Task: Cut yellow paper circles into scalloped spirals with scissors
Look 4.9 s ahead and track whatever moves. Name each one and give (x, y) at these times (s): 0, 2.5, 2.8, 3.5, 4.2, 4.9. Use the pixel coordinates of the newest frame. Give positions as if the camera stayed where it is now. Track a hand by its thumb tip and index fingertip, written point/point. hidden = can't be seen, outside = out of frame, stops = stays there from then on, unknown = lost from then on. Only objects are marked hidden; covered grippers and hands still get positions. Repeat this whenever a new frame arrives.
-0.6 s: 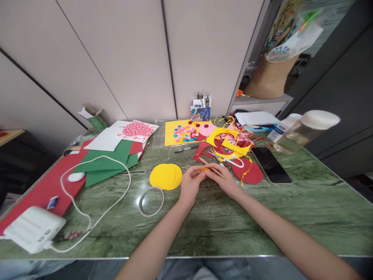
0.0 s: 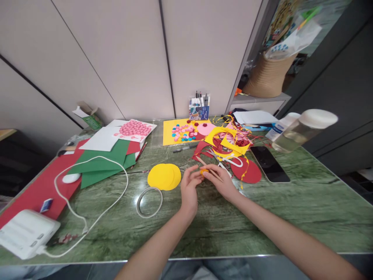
large yellow paper circle: (165, 177) (165, 177) (165, 177) (164, 178) (177, 147) (221, 117)
white-handled scissors: (229, 160) (224, 165) (223, 163) (222, 154) (222, 159) (303, 110)
right hand: (204, 173)/(200, 170) (228, 167)/(233, 162) (229, 165)/(232, 162) (226, 158)/(227, 152) (216, 158)/(223, 161) (260, 122)/(265, 126)

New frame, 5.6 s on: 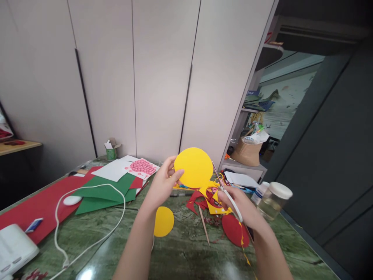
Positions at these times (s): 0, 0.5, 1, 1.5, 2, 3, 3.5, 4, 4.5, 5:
white-handled scissors: (226, 192) (222, 193) (222, 192) (222, 192) (220, 192) (219, 189) (221, 191) (220, 193) stops
left hand: (184, 169)/(183, 158) (180, 167)/(179, 155) (179, 166)/(178, 154) (185, 172)/(175, 148) (183, 172)/(175, 148) (187, 166)/(177, 150) (194, 171)/(181, 149) (192, 172)/(179, 150) (189, 172)/(178, 148) (189, 174)/(181, 150)
right hand: (215, 191)/(223, 204) (214, 195)/(225, 209) (214, 194)/(224, 208) (214, 194)/(224, 206) (211, 195)/(223, 208) (210, 191)/(218, 204) (211, 190)/(217, 205) stops

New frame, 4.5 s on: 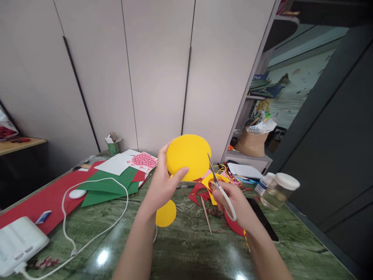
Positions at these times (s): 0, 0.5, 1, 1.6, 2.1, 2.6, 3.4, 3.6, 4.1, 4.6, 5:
large yellow paper circle: (189, 158) (190, 160) (187, 161) (187, 164) (184, 166) (183, 169) (180, 174) (179, 175) (177, 178) (183, 165) (190, 160)
white-handled scissors: (219, 187) (219, 187) (217, 188) (217, 188) (215, 189) (215, 190) (214, 193) (214, 193) (213, 195) (214, 189) (217, 185)
left hand: (187, 166)/(174, 141) (187, 168)/(177, 143) (184, 169)/(176, 143) (183, 173)/(177, 146) (181, 174)/(176, 148) (179, 177)/(177, 151) (178, 181)/(178, 155) (177, 182)/(177, 155) (175, 185)/(176, 157) (177, 171)/(172, 147) (191, 166)/(180, 149)
right hand: (210, 189)/(219, 202) (209, 188)/(218, 202) (207, 191)/(218, 202) (207, 193)/(215, 202) (206, 193)/(216, 205) (205, 194)/(216, 205) (205, 196)/(218, 208) (204, 197)/(218, 208) (204, 200)/(219, 210) (204, 194)/(216, 205) (207, 187)/(215, 199)

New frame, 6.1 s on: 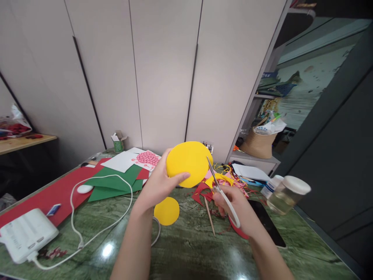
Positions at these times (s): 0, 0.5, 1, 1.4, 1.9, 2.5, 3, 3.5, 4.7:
large yellow paper circle: (189, 164) (187, 166) (184, 168) (182, 171) (180, 176) (177, 182) (177, 185) (178, 189) (195, 167)
white-handled scissors: (220, 191) (218, 192) (217, 192) (217, 194) (215, 197) (215, 200) (215, 202) (216, 203) (219, 188)
left hand: (188, 171)/(181, 150) (187, 173)/(182, 153) (185, 175)/(182, 155) (183, 178)/(181, 159) (180, 183)/(181, 163) (176, 190)/(180, 165) (176, 193)/(182, 167) (176, 198)/(184, 173) (188, 164)/(184, 150)
right hand: (209, 193)/(221, 207) (208, 195)/(221, 208) (206, 196)/(220, 208) (207, 198)/(220, 210) (205, 200)/(220, 212) (206, 205)/(224, 213) (206, 207)/(223, 214) (207, 209)/(225, 215) (209, 190)/(220, 204)

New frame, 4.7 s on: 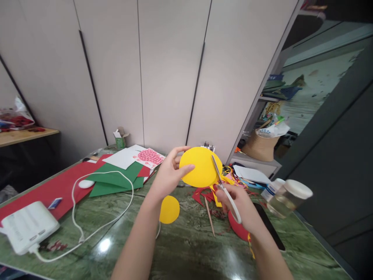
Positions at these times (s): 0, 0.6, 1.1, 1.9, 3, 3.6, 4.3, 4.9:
large yellow paper circle: (200, 166) (192, 156) (197, 164) (194, 170) (203, 159) (200, 160) (201, 164) (198, 167)
left hand: (193, 163)/(189, 149) (186, 155)/(181, 141) (191, 161)/(190, 144) (191, 165)/(194, 148) (198, 164)/(191, 141) (196, 166)/(190, 142) (196, 169)/(192, 144) (192, 171)/(191, 146)

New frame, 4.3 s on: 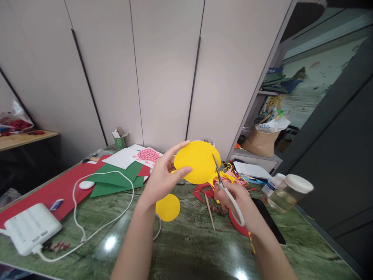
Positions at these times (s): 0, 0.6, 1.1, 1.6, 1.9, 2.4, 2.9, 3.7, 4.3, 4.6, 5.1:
large yellow paper circle: (197, 162) (194, 165) (190, 167) (189, 170) (187, 173) (183, 178) (201, 155) (196, 160) (195, 164) (193, 166) (192, 169)
white-handled scissors: (224, 188) (222, 189) (220, 190) (220, 192) (219, 193) (218, 197) (225, 184) (223, 186) (222, 188) (221, 189) (218, 190)
left hand: (192, 167)/(188, 142) (189, 169)/(187, 144) (186, 170)/(186, 146) (185, 173)/(186, 149) (184, 176)/(186, 151) (180, 178)/(185, 156) (199, 163)/(188, 143) (191, 167)/(188, 141) (189, 171)/(190, 144) (186, 174)/(190, 146) (185, 176)/(191, 149)
right hand: (214, 190)/(222, 203) (212, 192)/(220, 205) (210, 194)/(224, 207) (210, 196)/(224, 207) (209, 197)/(222, 209) (208, 200)/(221, 212) (214, 185)/(215, 198) (212, 188)/(217, 202) (211, 190)/(219, 203) (209, 190)/(219, 204) (207, 192)/(219, 203)

